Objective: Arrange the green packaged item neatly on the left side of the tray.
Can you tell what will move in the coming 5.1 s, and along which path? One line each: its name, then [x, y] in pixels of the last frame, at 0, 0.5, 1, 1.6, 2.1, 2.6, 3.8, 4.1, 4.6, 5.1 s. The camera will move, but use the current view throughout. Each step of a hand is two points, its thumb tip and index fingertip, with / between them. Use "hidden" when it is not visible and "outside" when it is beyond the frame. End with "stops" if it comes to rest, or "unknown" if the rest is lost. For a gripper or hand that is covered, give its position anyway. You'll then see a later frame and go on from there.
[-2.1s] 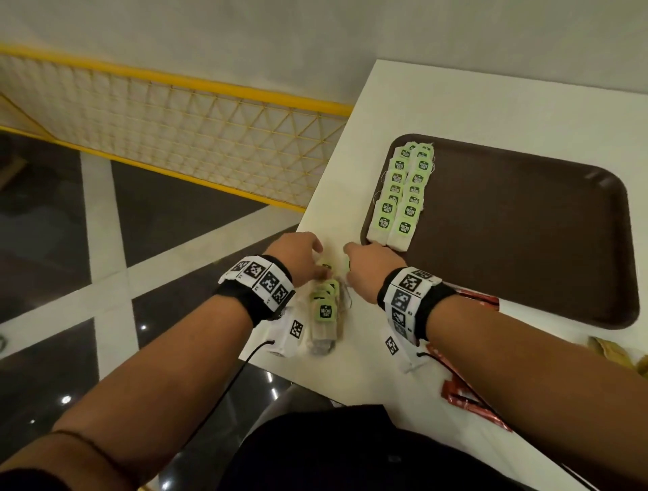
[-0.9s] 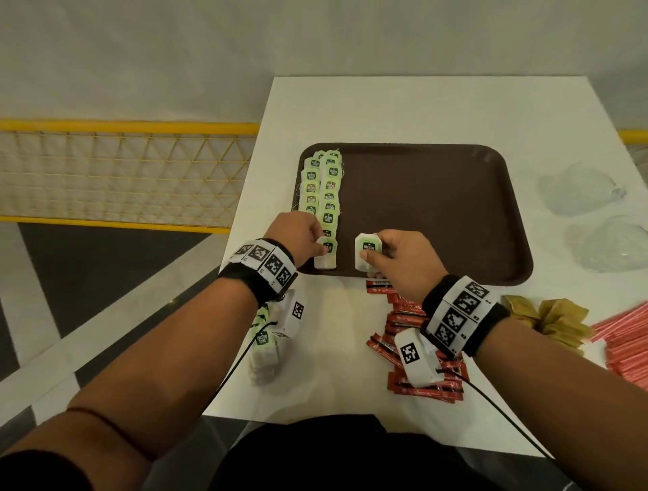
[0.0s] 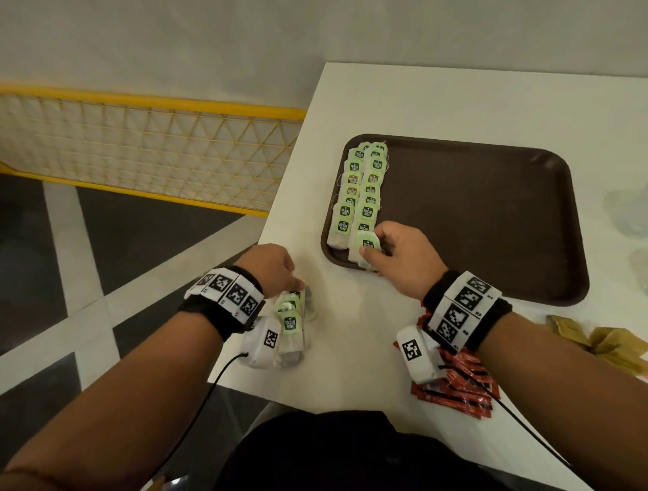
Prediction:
green-tagged tea bag: [368, 249] [391, 236] [444, 241] [434, 221] [395, 162] stops
green-tagged tea bag: [300, 296] [338, 233] [399, 150] [396, 148] stops
green-tagged tea bag: hidden hidden [307, 286] [307, 286] [307, 286] [307, 286] [304, 278] [353, 248] [415, 205] [398, 173]
green-tagged tea bag: hidden hidden hidden hidden hidden hidden [325, 273] [384, 245] [439, 222] [446, 212]
left hand: [306, 284]/[288, 275] [339, 225]/[335, 222] [403, 148]/[398, 138] [447, 181]/[439, 177] [398, 154]/[395, 149] [404, 156]/[397, 140] [302, 278]/[299, 278] [349, 242]/[349, 239] [415, 206]/[416, 200] [397, 174]/[385, 163]
right hand: [360, 248]/[368, 246] [387, 242]/[389, 243] [447, 237]/[438, 243] [433, 218]/[429, 220] [431, 250]/[428, 244] [432, 272]/[426, 267] [320, 282]/[329, 280] [372, 249]/[381, 251] [414, 212]/[415, 214] [452, 208]/[450, 206]

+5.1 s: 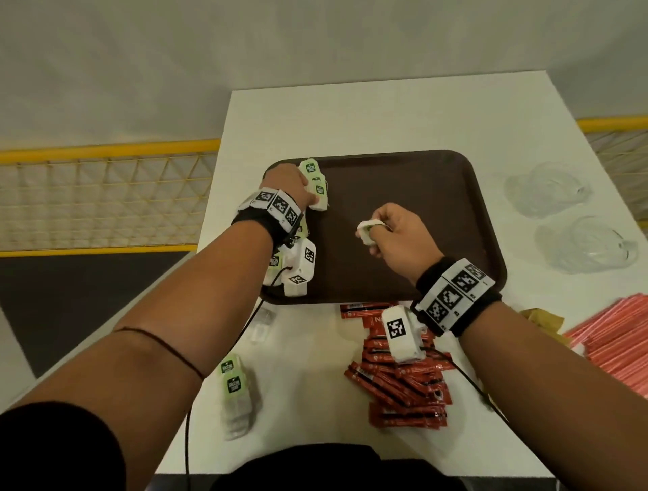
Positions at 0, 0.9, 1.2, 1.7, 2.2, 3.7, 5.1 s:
green-tagged tea bag: [369, 230] [319, 212] [318, 212] [313, 206] stops
green-tagged tea bag: [228, 365] [228, 365] [228, 365] [228, 365] [240, 373] [321, 227] [318, 212]
green-tagged tea bag: [261, 324] hidden hidden [251, 335] [254, 339] [359, 261] [319, 235]
left hand: [317, 198]/[304, 189] [317, 212]/[307, 199] [315, 209]/[301, 198] [234, 340]/[227, 330] [242, 393]/[232, 373] [323, 229]/[310, 218] [319, 224]/[306, 214]
right hand: [370, 227]/[368, 226] [357, 233]/[355, 224] [335, 263]/[334, 261] [257, 335]/[241, 318] [261, 323]/[260, 325] [364, 257]/[351, 262] [347, 277]/[344, 266]

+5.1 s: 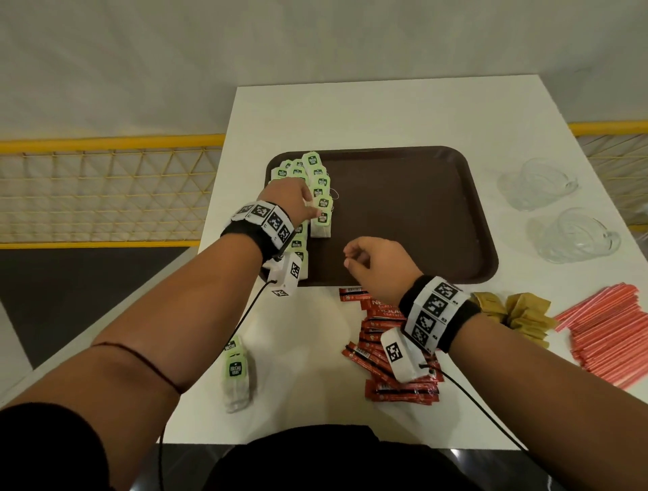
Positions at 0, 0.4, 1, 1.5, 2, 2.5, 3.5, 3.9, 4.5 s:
green-tagged tea bag: [231, 346] [231, 346] [228, 347] [243, 344] [275, 252] [316, 240] [317, 232] stops
green-tagged tea bag: [236, 379] [236, 379] [236, 379] [236, 379] [236, 379] [236, 379] [237, 382] [234, 374] [280, 262]
green-tagged tea bag: hidden hidden hidden hidden hidden hidden [234, 346] [239, 349] [310, 277]
left hand: [321, 212]/[309, 202] [265, 225]/[259, 223] [234, 375]/[236, 336] [241, 345]/[236, 330] [281, 246]/[274, 236] [319, 234]/[309, 226] [242, 386]/[219, 361] [236, 380]/[225, 359] [282, 262]/[272, 255]
right hand: [347, 259]/[344, 250] [321, 218]/[319, 186] [319, 221]/[311, 191] [324, 231]/[319, 210] [328, 229]/[325, 222] [341, 242]/[334, 231] [244, 317]/[244, 299] [239, 357]/[234, 339] [314, 279]/[309, 273]

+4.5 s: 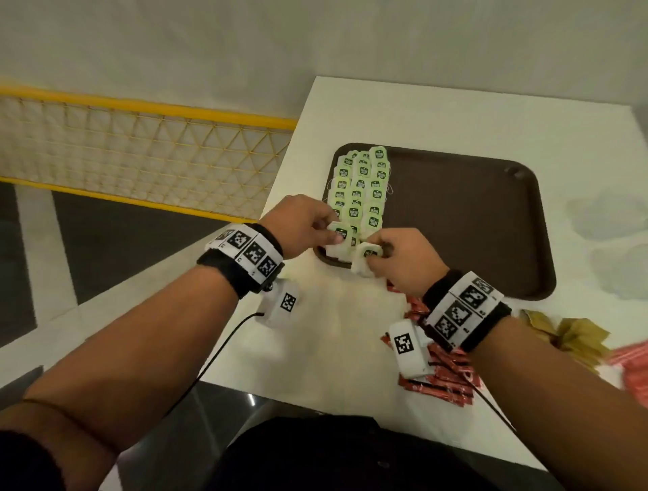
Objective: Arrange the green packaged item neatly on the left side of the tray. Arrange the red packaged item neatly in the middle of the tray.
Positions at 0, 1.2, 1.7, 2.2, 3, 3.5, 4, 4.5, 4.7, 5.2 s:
green-tagged tea bag: [339, 240] [371, 231] [371, 231] [371, 231] [371, 231] [371, 231] [371, 231] [371, 231] [371, 231] hidden
green-tagged tea bag: hidden [288, 293] [311, 246] [330, 244] stops
red Nescafe stick: hidden hidden hidden hidden hidden hidden hidden hidden [458, 295] [422, 168]
red Nescafe stick: hidden hidden hidden hidden hidden hidden [459, 304] [492, 299] [493, 294] [501, 211]
left hand: [342, 240]/[334, 231] [290, 291]/[286, 264] [310, 252]/[307, 242] [335, 240]/[344, 226] [339, 246]/[333, 236] [433, 295]/[432, 290] [447, 308]/[447, 298] [449, 311]/[447, 300] [459, 296]/[456, 288] [409, 164]/[409, 164]
right hand: [369, 262]/[364, 255] [367, 254]/[378, 235] [362, 253]/[381, 237] [353, 249]/[377, 228] [351, 248]/[377, 227] [458, 282]/[455, 273] [465, 311]/[457, 312] [487, 303]/[485, 301] [481, 294]/[480, 297] [508, 214]/[495, 226]

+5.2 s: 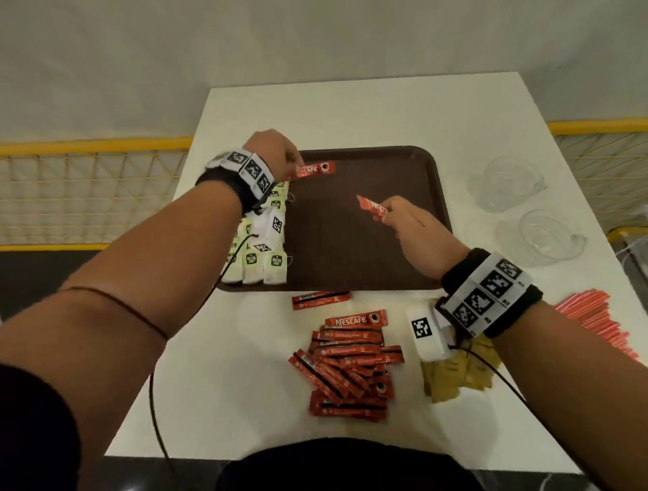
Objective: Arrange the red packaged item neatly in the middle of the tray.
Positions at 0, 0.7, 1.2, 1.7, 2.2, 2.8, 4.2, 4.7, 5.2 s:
red Nescafe stick: [375, 208] [360, 208] [352, 201] [317, 161] stops
red Nescafe stick: [347, 335] [347, 335] [347, 335] [347, 335] [347, 335] hidden [360, 329] [341, 280] [319, 196]
red Nescafe stick: [321, 300] [321, 300] [321, 300] [321, 300] [315, 300] [315, 299] [378, 266] [364, 263] [354, 239]
left hand: [299, 168]/[301, 167] [310, 167]/[312, 164] [357, 171]/[354, 171] [311, 171]/[307, 170] [316, 176]/[313, 172] [315, 175]/[311, 179] [346, 328]/[352, 317] [333, 277]/[337, 273] [311, 193]/[311, 195]
right hand: [384, 208]/[378, 222] [375, 208]/[366, 206] [367, 201]/[363, 197] [337, 280]/[329, 276] [334, 297]/[319, 294] [334, 308]/[324, 299] [386, 280]/[377, 268] [353, 273]/[359, 281] [361, 244]/[364, 243]

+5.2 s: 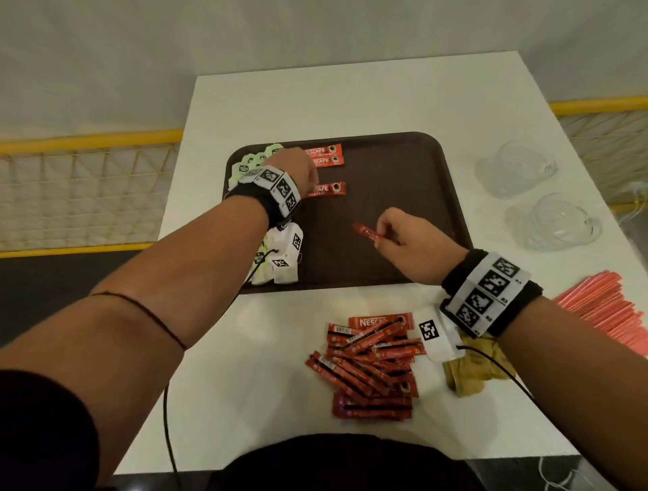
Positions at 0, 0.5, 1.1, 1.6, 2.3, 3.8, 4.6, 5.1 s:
red Nescafe stick: [325, 189] [329, 172] [329, 171] [329, 171] [329, 171] [329, 171] [329, 171] hidden
red Nescafe stick: [370, 234] [364, 229] [372, 213] [326, 196] [333, 177] [342, 186] [342, 186] hidden
red Nescafe stick: [374, 335] [374, 335] [374, 335] hidden hidden [382, 279] [335, 195] hidden
red Nescafe stick: [381, 322] [381, 322] [381, 322] [381, 322] [370, 317] [415, 263] [413, 249] [399, 250]
left hand: [317, 187]/[317, 188] [325, 176]/[319, 168] [364, 211]/[366, 210] [320, 191]/[319, 190] [323, 183]/[321, 177] [374, 279]/[379, 274] [328, 197]/[326, 194] [377, 187]/[367, 189]
right hand: [375, 239]/[378, 238] [372, 230]/[370, 229] [374, 214]/[379, 202] [367, 330]/[361, 313] [387, 332]/[391, 331] [402, 278]/[408, 282] [419, 257]/[417, 253] [410, 254]/[407, 250]

